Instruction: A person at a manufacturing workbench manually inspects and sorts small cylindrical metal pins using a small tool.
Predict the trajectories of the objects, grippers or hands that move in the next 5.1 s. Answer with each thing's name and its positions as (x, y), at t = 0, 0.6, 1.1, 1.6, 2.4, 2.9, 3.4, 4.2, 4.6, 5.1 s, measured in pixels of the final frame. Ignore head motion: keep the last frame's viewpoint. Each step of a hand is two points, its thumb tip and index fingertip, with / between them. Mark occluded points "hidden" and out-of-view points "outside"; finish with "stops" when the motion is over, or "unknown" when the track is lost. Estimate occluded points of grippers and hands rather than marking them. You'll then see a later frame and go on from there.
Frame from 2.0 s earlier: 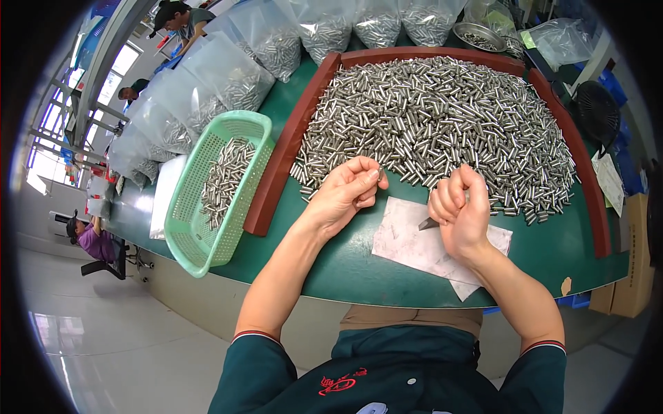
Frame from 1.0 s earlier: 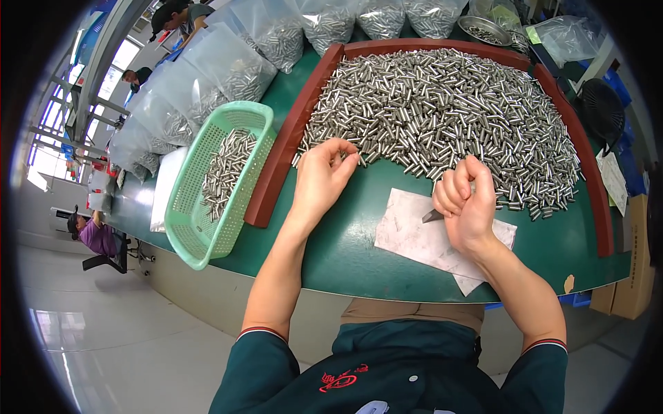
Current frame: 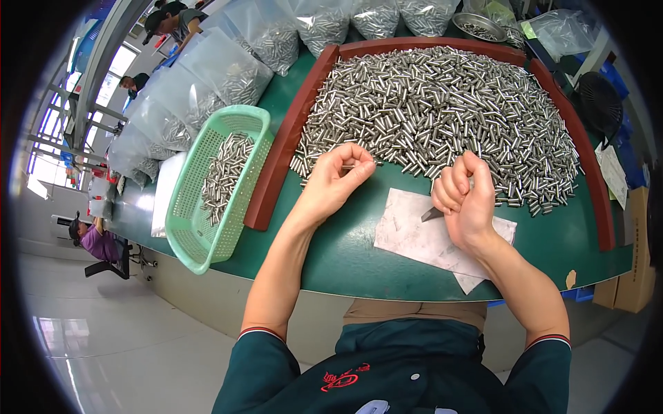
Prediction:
small cylindrical metal pin: (373, 162) (383, 168) (412, 215) (412, 217) (406, 196) (380, 175) hidden hidden hidden hidden
small cylindrical metal pin: hidden hidden hidden hidden hidden hidden hidden (375, 170) (363, 158) hidden
left hand: (367, 167)/(365, 168) (377, 167)/(379, 168) (402, 218)/(398, 216) (403, 221)/(399, 219) (404, 198)/(400, 199) (374, 161)/(392, 171) (347, 178)/(335, 179) (368, 167)/(371, 176) (354, 157)/(364, 163) (372, 173)/(368, 173)

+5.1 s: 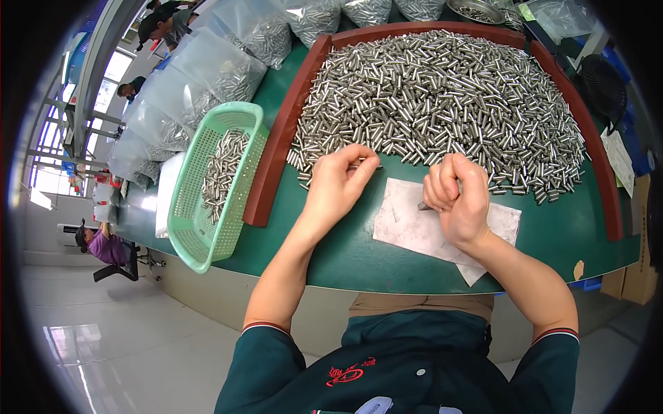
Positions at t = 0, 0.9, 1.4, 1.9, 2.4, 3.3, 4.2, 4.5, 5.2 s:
small cylindrical metal pin: (376, 167) (385, 160) (399, 185) (412, 210) (409, 212) (411, 211) hidden hidden hidden
small cylindrical metal pin: hidden hidden hidden hidden hidden hidden (369, 162) (369, 167) (394, 180)
left hand: (371, 162)/(368, 163) (377, 164)/(386, 158) (403, 198)/(397, 198) (403, 214)/(394, 211) (403, 216)/(393, 212) (404, 215)/(392, 212) (363, 167)/(355, 163) (366, 172)/(360, 167) (388, 179)/(390, 181)

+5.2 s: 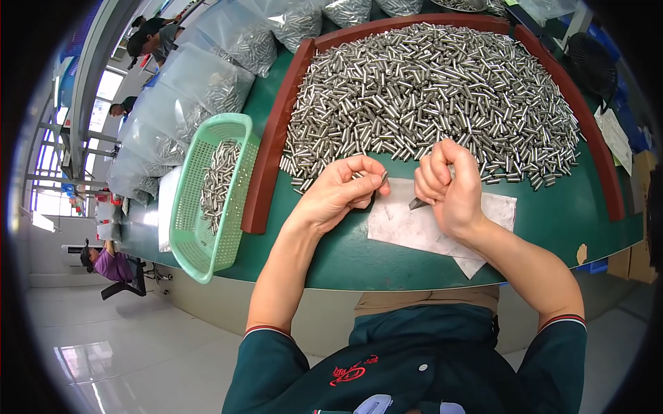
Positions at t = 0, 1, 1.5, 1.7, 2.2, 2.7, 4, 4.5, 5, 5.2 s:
small cylindrical metal pin: (384, 177) (408, 206) (408, 207) (409, 206) (395, 178) hidden hidden hidden hidden hidden
left hand: (378, 176)/(381, 178) (401, 211)/(391, 208) (401, 211)/(392, 209) (402, 210)/(393, 208) (392, 182)/(390, 184) (349, 145)/(364, 165) (346, 163)/(325, 178) (366, 158)/(342, 169) (331, 152)/(334, 153) (307, 134)/(319, 144)

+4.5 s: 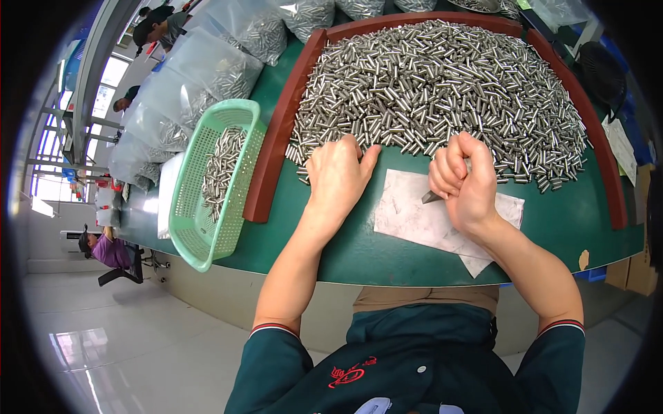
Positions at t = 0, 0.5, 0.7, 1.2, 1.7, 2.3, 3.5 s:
small cylindrical metal pin: hidden hidden hidden (365, 153) (379, 152) (387, 157) (357, 139)
left hand: (374, 152)/(350, 161) (341, 143)/(343, 144) (317, 123)/(329, 134) (365, 160)/(356, 155) (373, 159)/(372, 151) (385, 164)/(387, 156) (344, 127)/(364, 139)

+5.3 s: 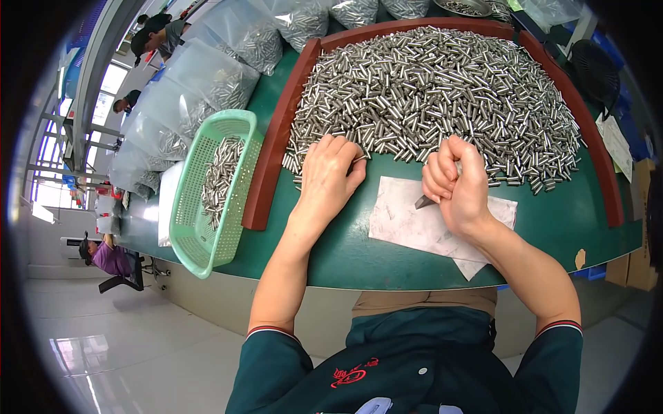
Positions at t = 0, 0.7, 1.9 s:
small cylindrical metal pin: (362, 158) (382, 166) (383, 169)
left hand: (356, 164)/(355, 159) (378, 173)/(373, 168) (381, 175)/(377, 171)

